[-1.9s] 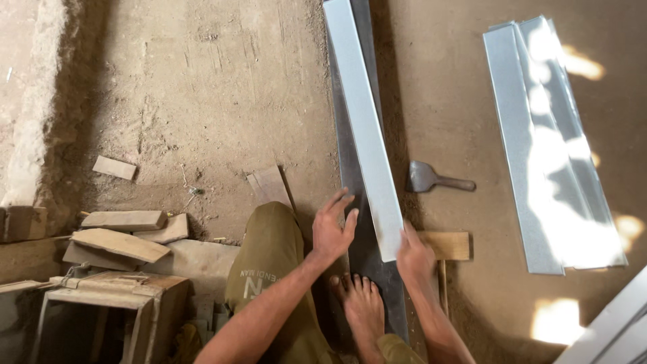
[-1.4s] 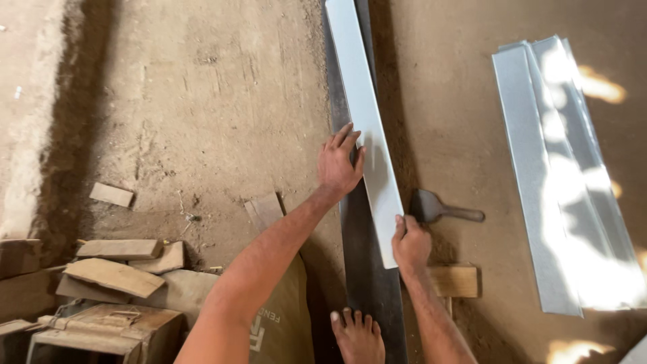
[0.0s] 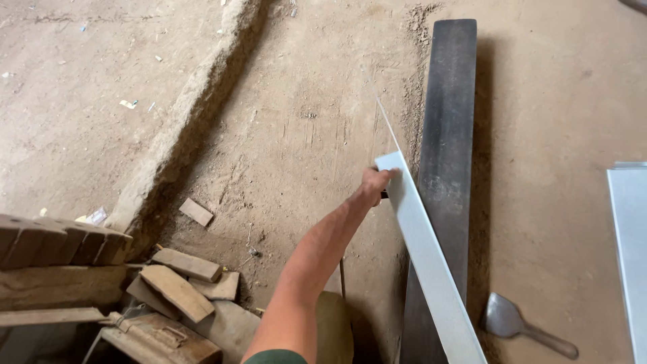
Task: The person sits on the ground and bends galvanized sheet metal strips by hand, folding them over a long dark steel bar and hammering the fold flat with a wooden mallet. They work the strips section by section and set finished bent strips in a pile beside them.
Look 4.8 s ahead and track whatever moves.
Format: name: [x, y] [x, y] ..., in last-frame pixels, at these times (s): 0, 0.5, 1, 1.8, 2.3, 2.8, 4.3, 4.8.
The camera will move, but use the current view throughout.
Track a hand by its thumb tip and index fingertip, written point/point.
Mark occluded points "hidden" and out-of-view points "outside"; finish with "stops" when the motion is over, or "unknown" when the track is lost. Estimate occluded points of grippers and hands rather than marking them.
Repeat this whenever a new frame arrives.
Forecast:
galvanized metal strip: [430, 263] [453, 242] [480, 248] [468, 247] [475, 343] outside outside outside
galvanized metal strip: [632, 253] [632, 253] [632, 253] [632, 253] [632, 253] [632, 253] [637, 349] [573, 296]
thin metal wire rod: [389, 125] [445, 84] [443, 97] [441, 116] [458, 121] [426, 231] [444, 318] [435, 278]
left hand: [397, 160]/[385, 158] [506, 343]/[460, 272] outside/[456, 321] [470, 360]/[439, 306] [444, 281]/[472, 294] outside [456, 276]/[463, 291] [440, 293]/[448, 308]
right hand: [376, 351]/[380, 347] outside outside outside outside outside outside outside

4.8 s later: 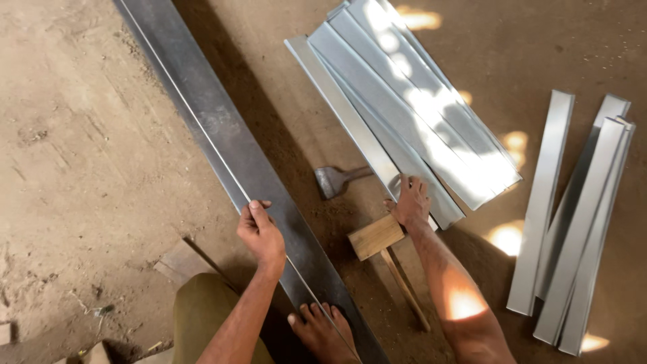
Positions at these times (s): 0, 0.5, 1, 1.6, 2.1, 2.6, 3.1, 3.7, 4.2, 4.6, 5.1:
wooden mallet: [379, 243] [379, 243] [379, 243] [379, 243] [368, 218] [175, 14] [172, 23] [180, 7] [186, 1] [177, 26] [177, 15]
galvanized metal strip: [354, 129] [313, 127] [245, 160] [246, 155] [255, 157] stops
thin metal wire rod: [243, 194] [238, 201] [260, 193] [265, 176] [259, 152] stops
left hand: [253, 202]/[270, 207] [246, 206]/[264, 209] [256, 177]/[238, 165] [252, 165]/[246, 154] [236, 121]/[222, 103] [244, 127]/[223, 103] stops
right hand: [384, 202]/[400, 174] [362, 202]/[362, 178] [306, 311]/[307, 291] [324, 329]/[318, 319] [399, 257]/[405, 253] [220, 64]/[223, 41] [234, 85]/[229, 60] [234, 72]/[231, 48] [234, 59]/[234, 36] [243, 90]/[240, 64] [237, 63]/[234, 41]

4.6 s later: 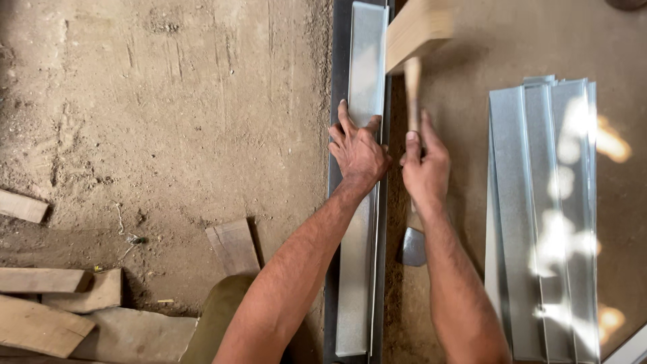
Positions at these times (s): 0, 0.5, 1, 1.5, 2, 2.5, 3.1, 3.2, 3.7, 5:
wooden mallet: [417, 38] [414, 16] [421, 30] [417, 14] [427, 38] [443, 6] [455, 21] [426, 34] [431, 51] [462, 121]
left hand: [379, 158]/[376, 120] [381, 156]/[376, 118] [382, 157]/[378, 118] [383, 157]/[378, 117] [384, 153]/[380, 118] [385, 154]/[380, 120] [379, 191]/[378, 157] [380, 191]/[378, 158] [382, 190]/[380, 157] [382, 226]/[378, 197]
right hand: [417, 133]/[433, 105] [424, 96]/[440, 71] [419, 123]/[434, 97] [425, 96]/[445, 70] [428, 135]/[446, 111] [427, 112]/[441, 88] [430, 127]/[448, 103] [420, 145]/[431, 123] [428, 158]/[445, 135] [424, 221]/[441, 199]

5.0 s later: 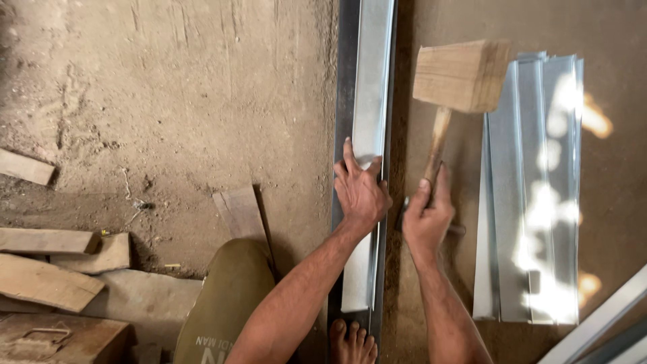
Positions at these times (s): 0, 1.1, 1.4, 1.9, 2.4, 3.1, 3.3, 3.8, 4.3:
wooden mallet: [458, 83] [424, 86] [449, 132] [454, 110] [443, 177] [444, 201] [428, 156] [426, 217] [440, 202]
galvanized metal strip: [368, 144] [369, 141] [370, 144] [369, 147] [369, 155] [369, 160] [369, 156] [369, 171] [369, 174]
thin metal wire rod: [385, 147] [386, 146] [386, 149] [386, 152] [385, 160] [385, 166] [385, 160] [385, 176] [384, 180]
left hand: [380, 189]/[377, 160] [377, 214]/[376, 186] [377, 217]/[376, 190] [377, 228]/[376, 198] [376, 246]/[376, 218] [376, 262]/[376, 233] [375, 260]/[376, 230] [377, 278]/[377, 247] [376, 282]/[375, 252]
right hand: [421, 180]/[437, 160] [415, 186]/[426, 166] [420, 233]/[431, 212] [421, 208]/[433, 190] [413, 258]/[428, 239] [415, 285]/[420, 267] [416, 251]/[427, 235] [411, 306]/[418, 289] [416, 291]/[419, 272]

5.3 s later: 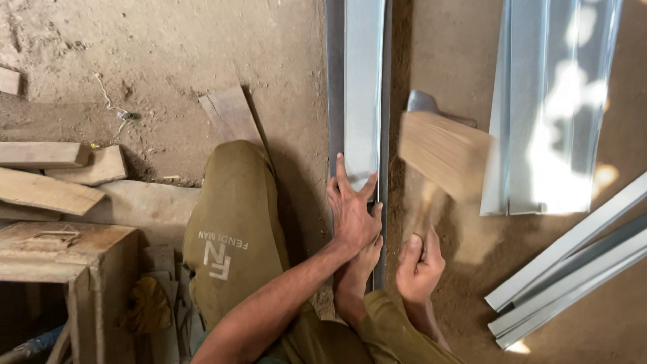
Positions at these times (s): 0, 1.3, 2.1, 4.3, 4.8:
wooden mallet: [445, 157] [443, 160] [416, 219] [422, 219] [449, 185]
galvanized metal strip: [362, 91] [359, 109] [358, 134] [369, 134] [361, 43]
thin metal wire rod: [380, 99] [377, 126] [377, 156] hidden hidden
left hand: [377, 209]/[375, 179] [358, 204]/[363, 187] [340, 200]/[347, 183] [395, 79]/[379, 52] outside
right hand: [412, 237]/[415, 222] [410, 224]/[417, 213] [401, 274]/[405, 261] [407, 279]/[408, 289] [400, 210]/[401, 211]

